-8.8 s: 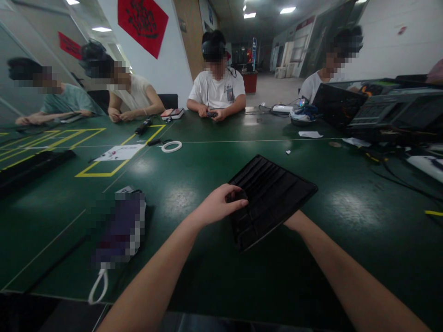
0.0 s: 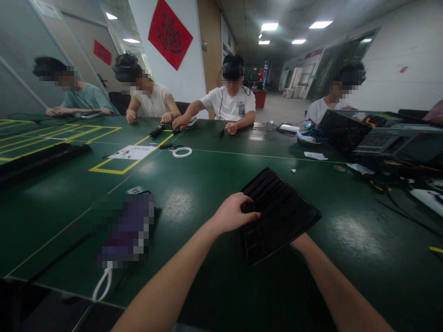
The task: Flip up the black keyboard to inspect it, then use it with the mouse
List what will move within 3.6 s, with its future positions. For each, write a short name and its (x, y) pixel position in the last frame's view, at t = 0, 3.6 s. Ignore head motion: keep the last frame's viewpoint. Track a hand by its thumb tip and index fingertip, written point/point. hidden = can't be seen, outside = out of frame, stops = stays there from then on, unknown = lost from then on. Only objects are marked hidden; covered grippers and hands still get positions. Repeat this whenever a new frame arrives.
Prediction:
black keyboard-like grid panel: (277, 215) (195, 183)
left hand: (260, 215)/(255, 204) (199, 181)/(186, 185)
right hand: (265, 214)/(261, 201) (358, 201)/(370, 207)

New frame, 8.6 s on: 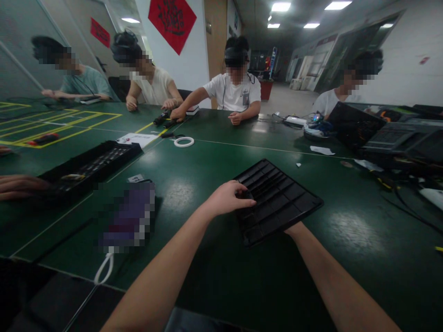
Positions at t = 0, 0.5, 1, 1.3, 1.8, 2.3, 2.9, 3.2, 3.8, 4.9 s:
black keyboard-like grid panel: (276, 201) (210, 158) (186, 161) (183, 161) (183, 161) (183, 161) (183, 161) (184, 162) (185, 161) (288, 200)
small black mouse-like device: hidden (317, 189) (372, 210) (369, 211) (372, 215) (373, 215) (366, 208) (366, 207) (368, 207) hidden
left hand: (254, 203)/(249, 195) (208, 166)/(202, 170) (191, 163)/(179, 163) (208, 161)/(202, 158) (230, 180)/(232, 177) (241, 195)/(233, 195) (213, 173)/(217, 173) (196, 158)/(193, 160) (194, 164)/(186, 163) (266, 200)/(260, 200)
right hand: (265, 196)/(261, 191) (312, 188)/(315, 183) (367, 205)/(378, 206) (373, 201)/(388, 205) (396, 206)/(405, 210) (393, 206)/(401, 206) (360, 206)/(371, 204) (360, 205)/(371, 204) (362, 206)/(374, 205) (275, 209)/(273, 196)

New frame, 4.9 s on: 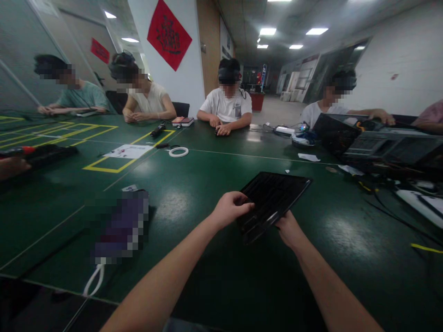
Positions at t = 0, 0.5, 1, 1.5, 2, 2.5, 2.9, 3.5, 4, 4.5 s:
left hand: (254, 206)/(250, 206) (228, 186)/(228, 185) (243, 198)/(244, 198) (249, 201)/(246, 201) (248, 201)/(249, 205) (246, 203)/(247, 205) (247, 202)/(247, 206) (245, 199)/(247, 201) (245, 198)/(241, 199) (248, 209)/(243, 206)
right hand: (263, 213)/(262, 201) (261, 203)/(253, 194) unknown

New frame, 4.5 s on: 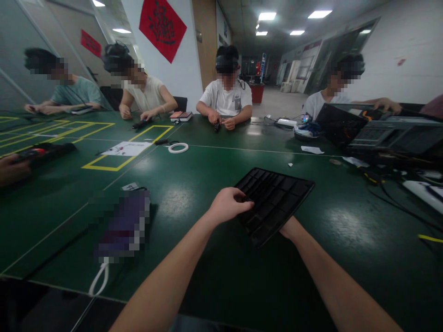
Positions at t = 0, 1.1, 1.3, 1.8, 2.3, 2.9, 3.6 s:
black keyboard-like grid panel: (273, 202) (180, 166) (171, 163) stops
right hand: (265, 203)/(256, 197) (363, 195)/(380, 198) (368, 196)/(384, 198) (371, 198)/(385, 201) (384, 201)/(388, 202) (386, 201)/(391, 201) (372, 200)/(383, 202)

